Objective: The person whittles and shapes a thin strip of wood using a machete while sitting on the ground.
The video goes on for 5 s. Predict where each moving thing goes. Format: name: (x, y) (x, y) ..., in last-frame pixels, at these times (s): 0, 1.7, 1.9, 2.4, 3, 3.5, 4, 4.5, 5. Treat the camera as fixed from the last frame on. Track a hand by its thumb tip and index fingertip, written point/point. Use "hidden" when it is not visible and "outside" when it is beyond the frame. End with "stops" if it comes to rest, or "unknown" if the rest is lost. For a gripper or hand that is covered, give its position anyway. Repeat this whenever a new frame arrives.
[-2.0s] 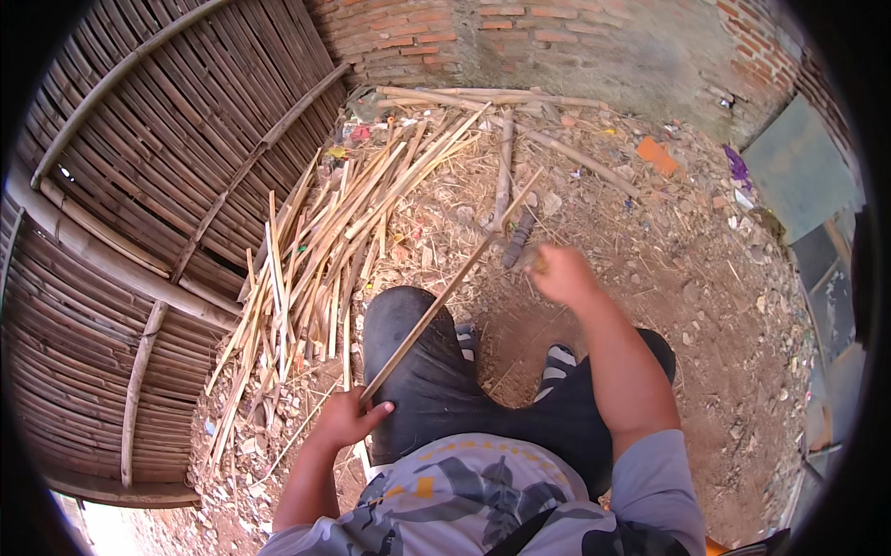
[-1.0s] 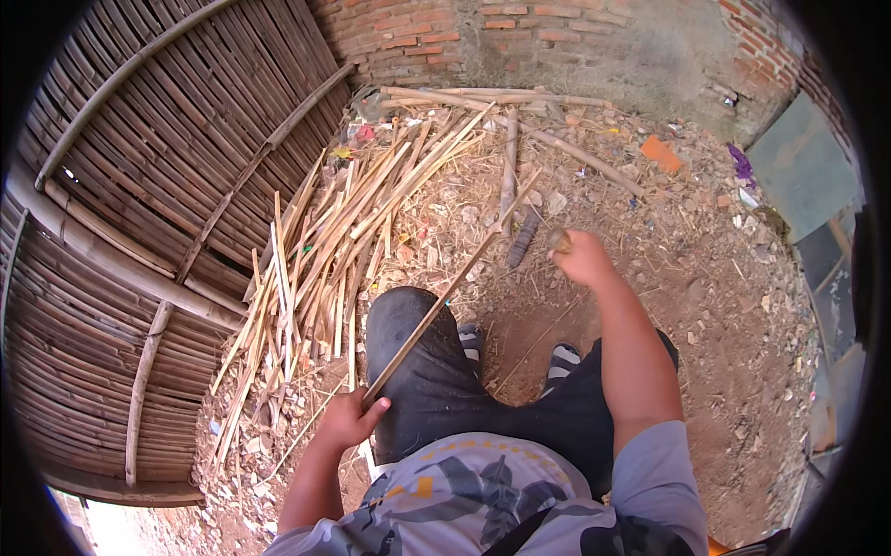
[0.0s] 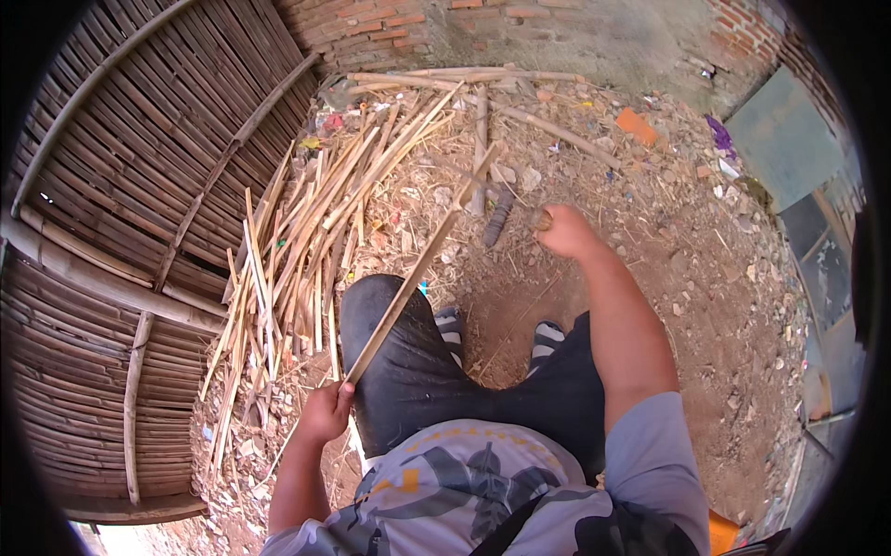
machete with wooden handle: (498, 192) (554, 184) (524, 175) (437, 276) (442, 227) (444, 232) (439, 227) (459, 201) (480, 209)
left hand: (353, 386)/(346, 402) (339, 406)/(332, 425) (342, 408)/(340, 424) (358, 392)/(356, 420) (352, 399)/(351, 425) (351, 393)/(351, 420) (354, 391)/(353, 416) stops
right hand: (535, 238)/(534, 233) (555, 213)/(558, 201) (539, 216)/(544, 206) (496, 266)/(491, 259) (508, 254)/(511, 243) (504, 254)/(508, 246) (500, 252)/(500, 241) (500, 250)/(507, 238) (512, 245)/(514, 234)

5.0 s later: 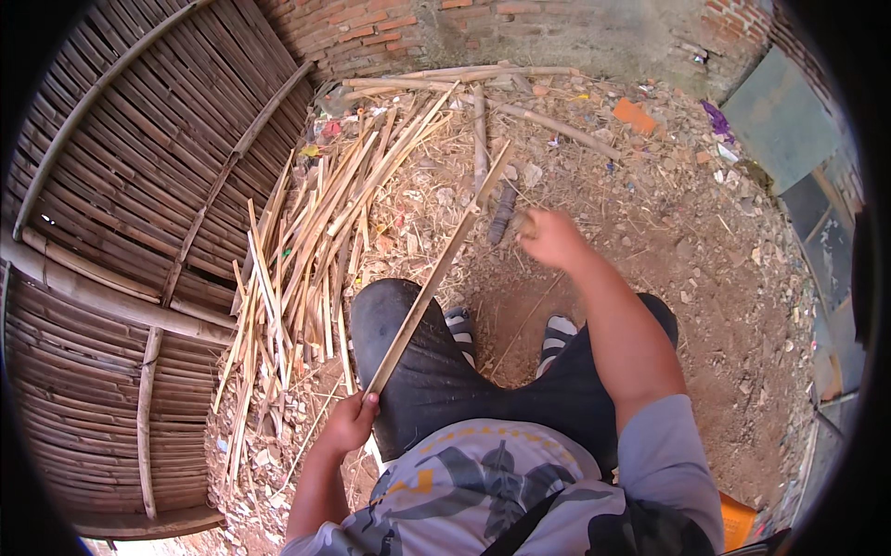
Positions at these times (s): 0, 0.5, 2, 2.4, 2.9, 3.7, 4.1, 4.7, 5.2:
machete with wooden handle: (487, 206) (457, 206) (475, 219) (479, 228) (440, 256) (468, 240) (415, 326) (475, 240) (477, 264)
right hand: (521, 241)/(522, 229) (516, 250)/(514, 240) (509, 256)/(504, 244) (511, 263)/(512, 254) (500, 279)/(500, 270) (504, 266)/(502, 256) (485, 302)/(481, 286) (505, 262)/(507, 251) (512, 284)/(511, 272)

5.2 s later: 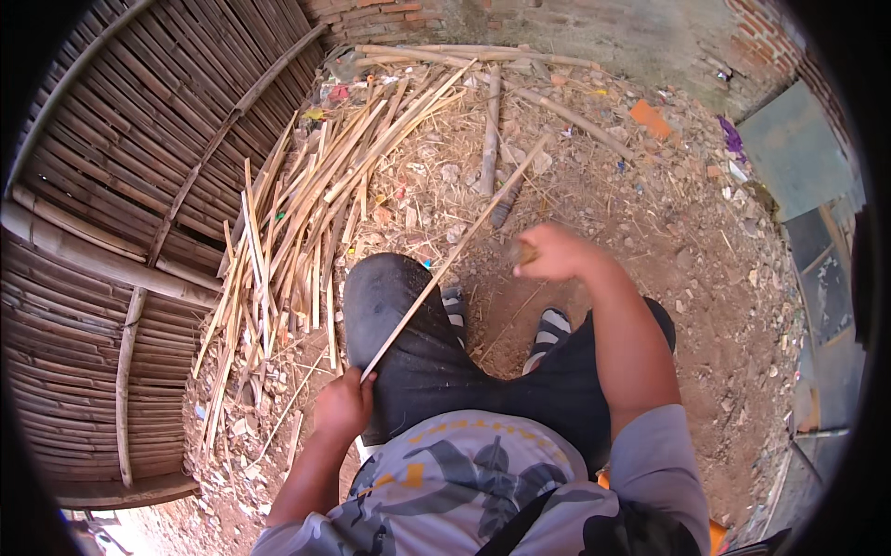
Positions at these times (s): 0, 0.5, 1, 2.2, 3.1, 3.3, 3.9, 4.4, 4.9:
thin bamboo strip: (452, 257) (447, 254) (421, 236) (423, 243) (429, 250) stops
machete with wooden handle: (480, 249) (477, 215) (425, 246) (467, 193) (479, 198) (409, 284) (492, 199) (526, 184) (491, 197)
left hand: (371, 377)/(358, 385) (371, 375)/(358, 383) (365, 370)/(356, 381) (355, 373)/(345, 382) stops
right hand: (515, 274)/(515, 261) (521, 254)/(523, 240) (501, 269)/(496, 256) (519, 239)/(514, 226) (519, 238)/(516, 225) (494, 270)/(490, 257) (523, 235)/(522, 225) (528, 230)/(526, 219) (519, 235)/(519, 223)

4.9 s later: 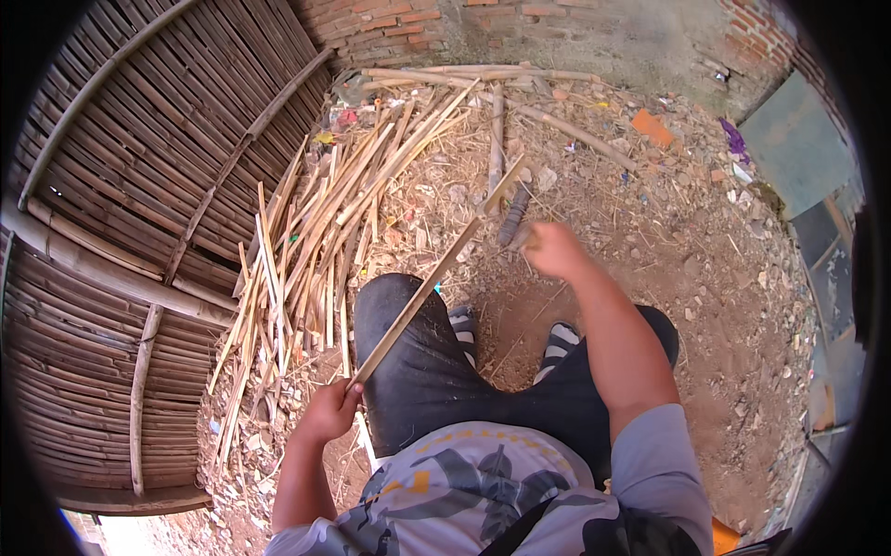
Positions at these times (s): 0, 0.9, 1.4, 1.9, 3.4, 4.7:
machete with wooden handle: (493, 217) (451, 262) (429, 280) (413, 295) (447, 252) (453, 231)
left hand: (360, 388)/(354, 400) (365, 383)/(352, 389) (381, 382)/(363, 389) (375, 382)/(361, 392) (370, 388)/(354, 393) (365, 390)/(352, 393)
right hand: (521, 252)/(521, 240) (509, 284)/(511, 273) (502, 289)/(495, 276) (492, 286)/(491, 278) (507, 271)/(508, 267) (522, 261)/(520, 253)

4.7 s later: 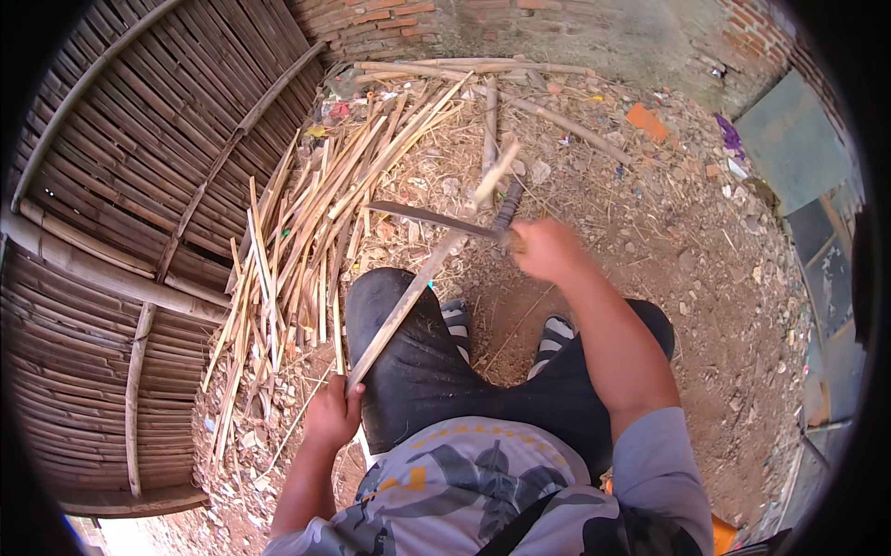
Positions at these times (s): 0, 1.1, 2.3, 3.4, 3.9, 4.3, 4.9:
machete with wooden handle: (448, 222) (443, 228) (522, 190) (452, 223) (411, 291) (418, 267) (466, 229)
right hand: (517, 254)/(516, 246) (510, 260)/(509, 249) (524, 238)/(518, 227) (521, 256)/(515, 245) (493, 286)/(484, 274) (498, 272)/(495, 263) (514, 257)/(514, 247)

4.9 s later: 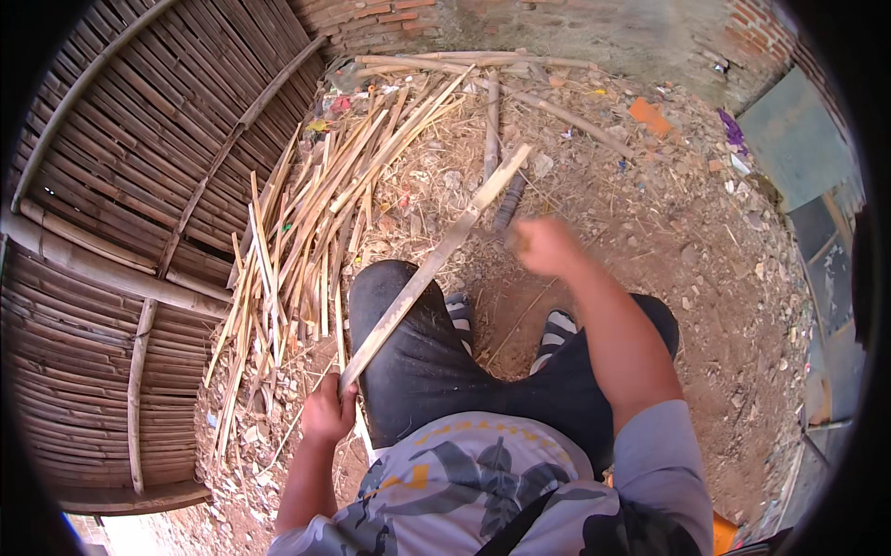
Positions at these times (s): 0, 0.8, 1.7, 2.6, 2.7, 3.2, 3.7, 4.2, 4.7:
thin bamboo strip: (434, 263) (430, 258) (427, 257) (446, 238) (442, 239) (444, 243) (443, 240) stops
machete with wooden handle: (471, 222) (444, 231) (486, 198) (435, 252) (457, 210) (467, 200) (464, 203) (459, 206) (445, 212)
left hand: (352, 387)/(338, 381) (345, 385)/(341, 394) (345, 377)/(344, 390) (366, 366)/(363, 384) (363, 367)/(362, 385) (368, 358)/(368, 376) stops
right hand: (519, 250)/(519, 241) (506, 256)/(510, 242) (513, 241)/(518, 233) (503, 275)/(504, 255) (519, 251)/(521, 233) (514, 248)/(514, 232) (518, 249)/(517, 235) (516, 252)/(514, 242) (509, 254)/(513, 239)

